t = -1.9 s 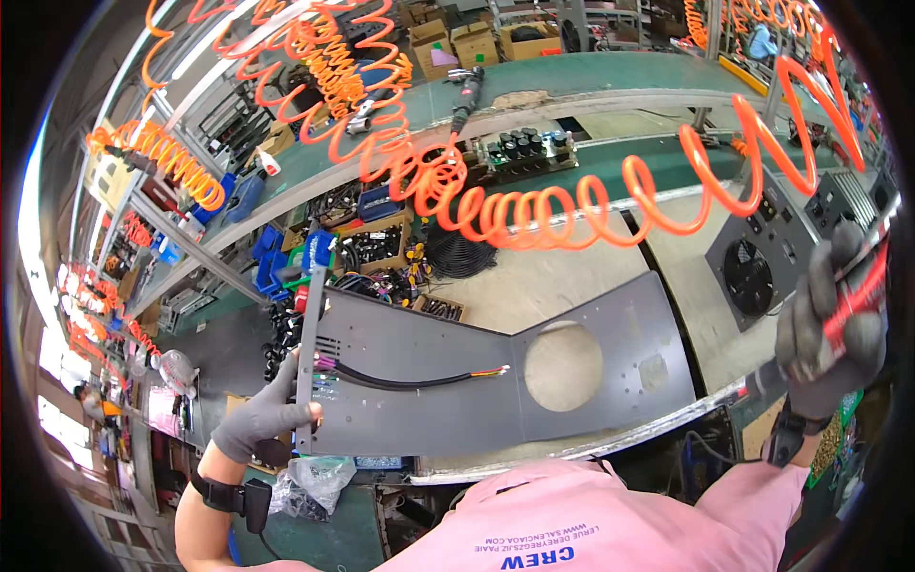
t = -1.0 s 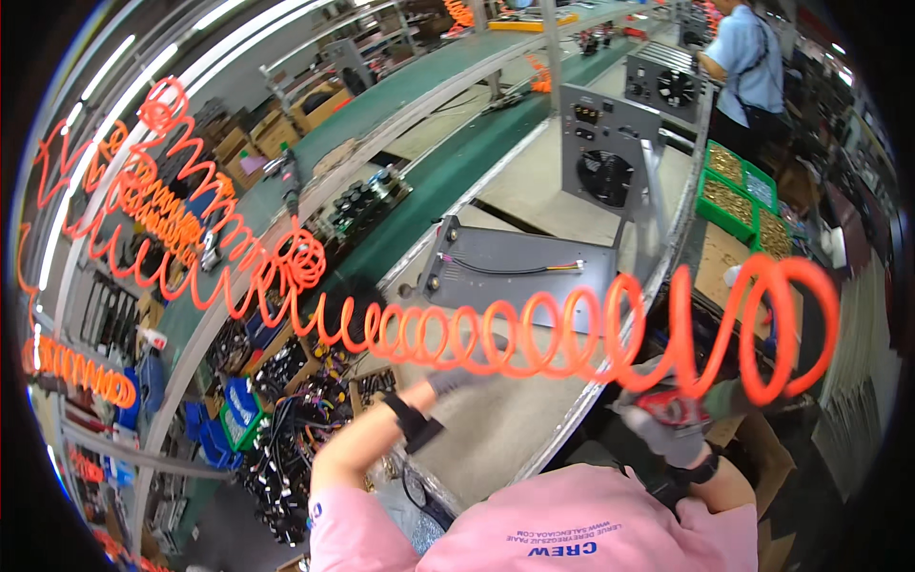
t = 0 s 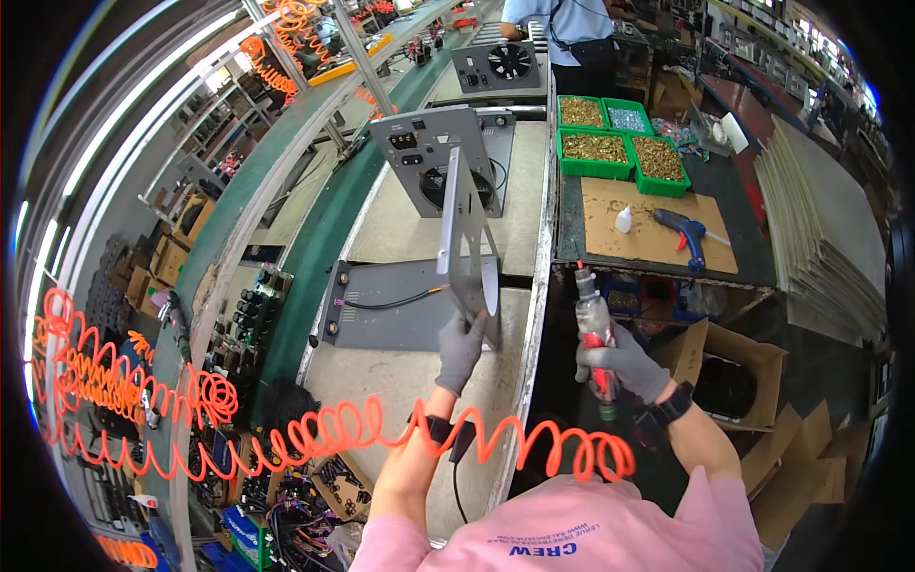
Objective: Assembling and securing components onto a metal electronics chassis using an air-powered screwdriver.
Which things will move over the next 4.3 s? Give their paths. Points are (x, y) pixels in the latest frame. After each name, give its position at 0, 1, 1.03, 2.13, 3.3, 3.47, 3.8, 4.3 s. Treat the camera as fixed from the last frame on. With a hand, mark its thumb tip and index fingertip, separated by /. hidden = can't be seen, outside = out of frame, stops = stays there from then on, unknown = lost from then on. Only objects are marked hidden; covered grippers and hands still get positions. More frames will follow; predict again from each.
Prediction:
gray L-shaped metal chassis: (436, 286) (425, 340) (426, 340) (417, 405) (410, 411) stops
red and silver air screwdriver: (596, 336) (542, 370) (544, 370) (557, 400) (621, 321) (613, 367) (527, 399) (386, 432)
black power socket block: hidden hidden hidden hidden hidden hidden outside (411, 459)
left hand: (484, 315)/(476, 313) (450, 414)/(444, 406) (451, 415)/(445, 406) (466, 467)/(457, 446) outside/(342, 567) outside/(340, 568) outside/(319, 569) (422, 456)/(416, 440)
right hand: (586, 361)/(582, 332) (525, 381)/(529, 359) (527, 380)/(530, 359) (549, 408)/(548, 393) (601, 287)/(588, 285) (596, 327)/(592, 321) (516, 403)/(511, 361) (393, 471)/(392, 430)

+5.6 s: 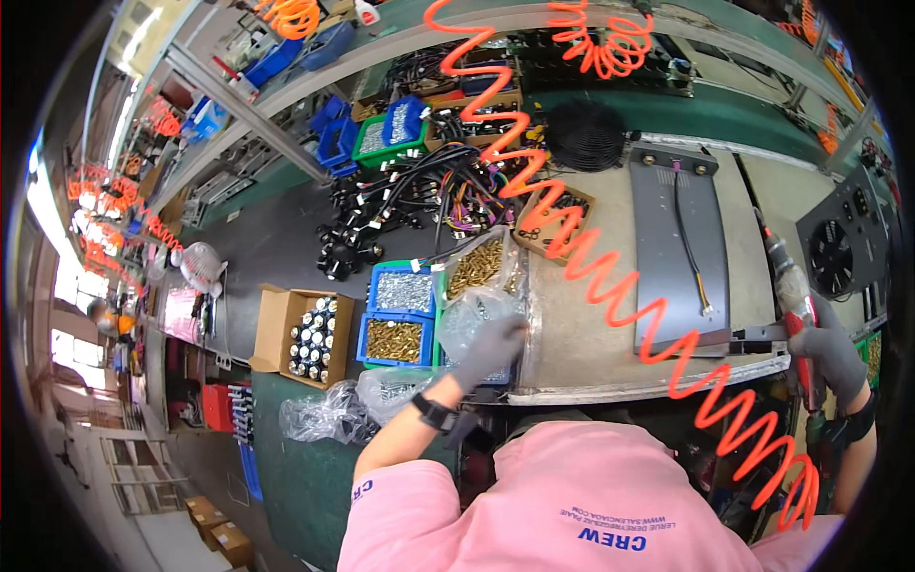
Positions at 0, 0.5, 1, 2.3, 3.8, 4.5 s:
left hand: (526, 332)/(523, 326) (409, 354)/(394, 336) (397, 341)/(391, 338) (561, 239)/(574, 231) (575, 265)/(589, 256) (408, 291)/(406, 288)
right hand: (799, 347)/(792, 293) (802, 347)/(794, 295) (800, 344)/(791, 294) (783, 352)/(777, 304) (790, 356)/(785, 295) (797, 359)/(795, 296)

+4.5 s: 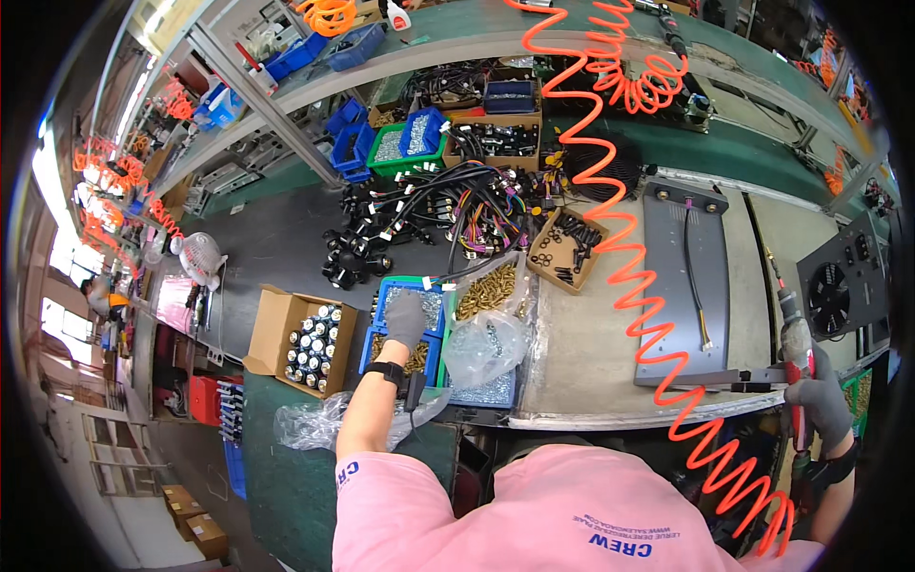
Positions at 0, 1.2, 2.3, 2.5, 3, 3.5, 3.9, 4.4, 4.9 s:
gray L-shaped metal chassis: (692, 307) (692, 307) (692, 307) (705, 315) (721, 309) (722, 307) (723, 307) (725, 310) (710, 300)
red and silver air screwdriver: (799, 360) (795, 369) (795, 365) (798, 357) (734, 474) (721, 446) (723, 440) (727, 440) (696, 442)
brass screw: (768, 253) (767, 264) (771, 255) (790, 243) (754, 380) (734, 360) hidden hidden hidden
left hand: (416, 306)/(414, 303) (728, 381)/(731, 382) (702, 405)/(729, 386) (704, 392)/(730, 375) (723, 353)/(733, 339) (719, 346)/(729, 333) (721, 348)/(728, 335) (718, 344)/(722, 333) (667, 332)/(673, 335)
right hand: (793, 397)/(794, 339) (783, 408)/(783, 355) (782, 402)/(783, 353) (784, 397)/(788, 350) (711, 501)/(734, 460) (699, 474)/(720, 435) (704, 462)/(716, 433) (707, 463)/(717, 440) (679, 472)/(690, 439)

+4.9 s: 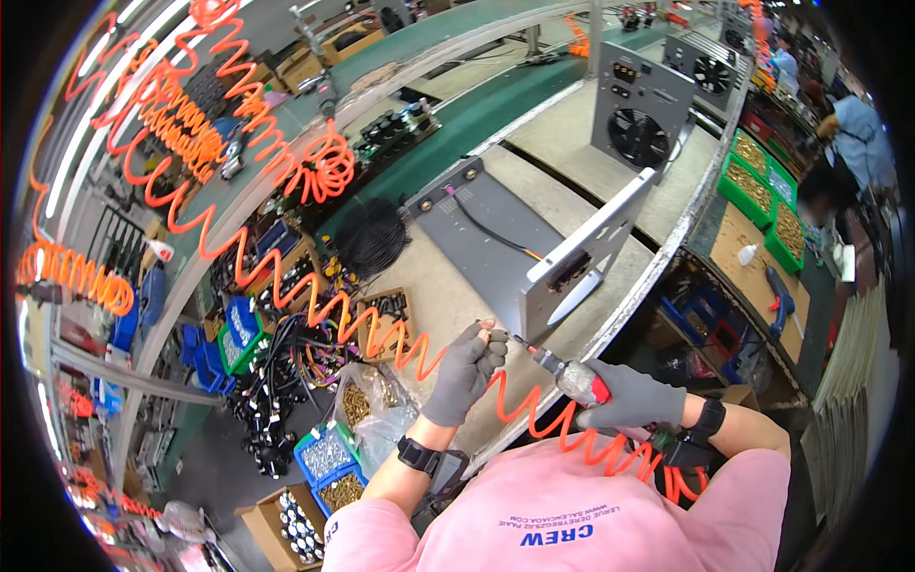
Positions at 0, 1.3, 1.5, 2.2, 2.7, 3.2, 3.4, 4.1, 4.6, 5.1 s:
gray L-shaped metal chassis: (536, 255) (536, 255) (536, 255) (536, 255) (536, 255) (517, 246) (515, 245) (522, 246) (525, 248) (530, 247)
red and silver air screwdriver: (583, 385) (597, 337) (613, 327) (675, 325) (704, 349) (699, 357) (682, 349) (633, 335) (635, 328) (637, 320)
brass screw: (490, 325) (502, 260) (529, 242) (609, 210) (653, 251) (659, 264) (634, 261) (578, 270) (576, 263) hidden
left hand: (481, 332)/(493, 326) (332, 462)/(324, 463) (329, 459)/(327, 461) (293, 428)/(292, 424) (524, 229)/(520, 228) (548, 236)/(541, 240) (551, 236)/(544, 241) (587, 222)/(557, 250) (592, 227)/(566, 247) (597, 223)/(567, 246)
right hand: (584, 422)/(580, 384) (608, 384)/(584, 334) (622, 379)/(598, 327) (668, 373)/(652, 315) (696, 390)/(688, 335) (692, 392)/(689, 342) (678, 387)/(671, 336) (636, 367)/(624, 335) (635, 361)/(625, 332) (637, 354)/(632, 329)

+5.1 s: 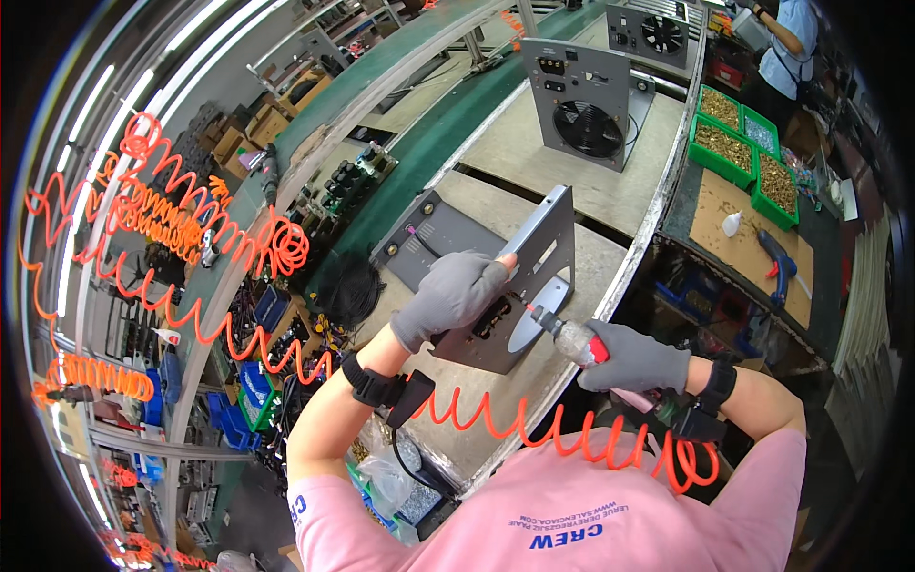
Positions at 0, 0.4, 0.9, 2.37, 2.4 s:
red and silver air screwdriver: (583, 345) (603, 378) (561, 397) (559, 412) (558, 413)
left hand: (510, 261)/(493, 286) (341, 340)/(356, 334) (344, 488)/(344, 490) (436, 397)/(454, 392) (442, 390)/(461, 386)
right hand: (584, 382)/(583, 353) (594, 397)/(589, 375) (558, 412)/(554, 402) (566, 448)/(554, 391) (566, 449)/(553, 392)

